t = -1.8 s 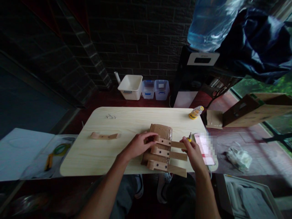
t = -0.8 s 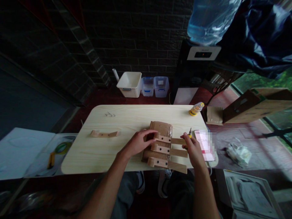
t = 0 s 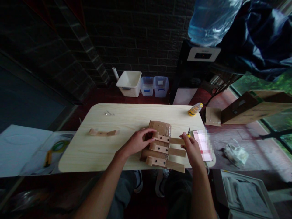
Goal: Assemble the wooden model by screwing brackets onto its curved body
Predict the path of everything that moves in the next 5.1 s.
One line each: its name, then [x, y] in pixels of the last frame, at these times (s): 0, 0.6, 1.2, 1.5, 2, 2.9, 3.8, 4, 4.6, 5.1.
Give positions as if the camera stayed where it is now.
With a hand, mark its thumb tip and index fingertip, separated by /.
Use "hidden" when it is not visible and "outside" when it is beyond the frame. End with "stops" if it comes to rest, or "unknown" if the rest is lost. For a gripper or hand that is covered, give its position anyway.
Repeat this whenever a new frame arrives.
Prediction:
yellow and black screwdriver: [188, 136] [193, 135] [195, 133] [197, 130] [195, 128] [170, 127] [176, 126] [185, 124] [186, 127] [177, 128]
left hand: [154, 139]/[157, 132] [153, 139]/[156, 133] [152, 139]/[156, 132] [153, 139]/[156, 132] [152, 139]/[156, 132] [152, 140]/[155, 132] [151, 141]/[155, 131] [151, 141]/[155, 131] [147, 129]/[149, 123] [143, 128]/[145, 125]
right hand: [184, 134]/[180, 137] [197, 132]/[192, 131] [197, 132]/[195, 131] [199, 132]/[196, 131] [197, 132]/[197, 129] [166, 128]/[167, 132] [176, 126]/[176, 127] [187, 124]/[187, 123] [188, 128]/[186, 127] [178, 132]/[176, 131]

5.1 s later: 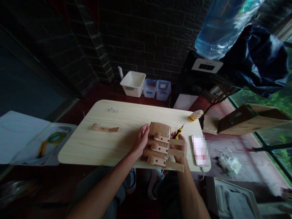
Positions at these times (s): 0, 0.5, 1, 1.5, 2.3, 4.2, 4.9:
yellow and black screwdriver: [179, 131] [177, 130] [178, 131] [177, 136] [175, 143] stops
left hand: [147, 127]/[149, 125] [147, 126]/[148, 124] [148, 125]/[149, 122] [148, 127]/[148, 127] [112, 143]/[118, 146] [101, 104]/[100, 104] [169, 127]/[169, 126]

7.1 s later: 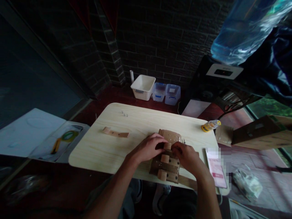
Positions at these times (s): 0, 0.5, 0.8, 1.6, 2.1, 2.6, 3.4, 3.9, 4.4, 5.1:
wooden bracket with curled end: [170, 148] [170, 148] [170, 148] [170, 148] [170, 147] [170, 147] [175, 150] [180, 152] [181, 152] [183, 152]
yellow and black screwdriver: [190, 156] [190, 156] [190, 156] [190, 156] [190, 156] [190, 156] [190, 156] [190, 156] [191, 148] [210, 142]
left hand: [164, 151]/[169, 144] [164, 151]/[169, 144] [164, 151]/[169, 144] [164, 151]/[168, 144] [164, 150]/[168, 144] [165, 150]/[168, 144] [165, 150]/[169, 144] [166, 151]/[169, 144] [167, 151]/[171, 144] [178, 152]/[182, 142]
right hand: [175, 150]/[172, 151] [176, 150]/[172, 153] [176, 151]/[172, 153] [176, 152]/[171, 152] [176, 151]/[171, 153] [176, 151]/[172, 153] [182, 146]/[178, 145] [199, 159]/[198, 158] [194, 160]/[194, 159] [209, 144]/[206, 139]

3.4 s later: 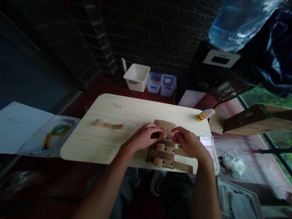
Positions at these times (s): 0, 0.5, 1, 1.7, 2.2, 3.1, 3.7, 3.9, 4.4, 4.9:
wooden bracket with curled end: [170, 139] [175, 141] [177, 140] [180, 141] [178, 140] [176, 140] stops
yellow and black screwdriver: hidden [182, 139] [184, 136] [199, 128] [188, 132] [185, 133] [184, 134] stops
left hand: [160, 139]/[163, 133] [161, 140]/[164, 133] [162, 140]/[166, 133] [173, 141]/[177, 131] [171, 142]/[175, 135] [171, 140]/[172, 138] stops
right hand: [177, 134]/[172, 133] [192, 146]/[192, 145] [188, 148]/[188, 147] [204, 131]/[201, 127] [187, 136]/[185, 134] [184, 136]/[182, 134] [184, 138]/[181, 133] stops

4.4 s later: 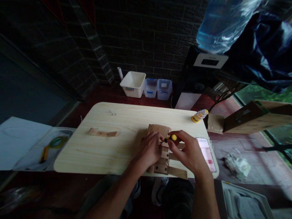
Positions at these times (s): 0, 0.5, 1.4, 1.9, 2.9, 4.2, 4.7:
left hand: [161, 144]/[164, 142] [161, 144]/[162, 142] [160, 144]/[162, 143] [161, 143]/[162, 133] [161, 146]/[161, 142] stops
right hand: [171, 143]/[168, 138] [170, 143]/[167, 139] [168, 145]/[164, 139] [167, 145]/[163, 137] [166, 144]/[162, 137] [165, 143]/[161, 137] [165, 141]/[162, 134]

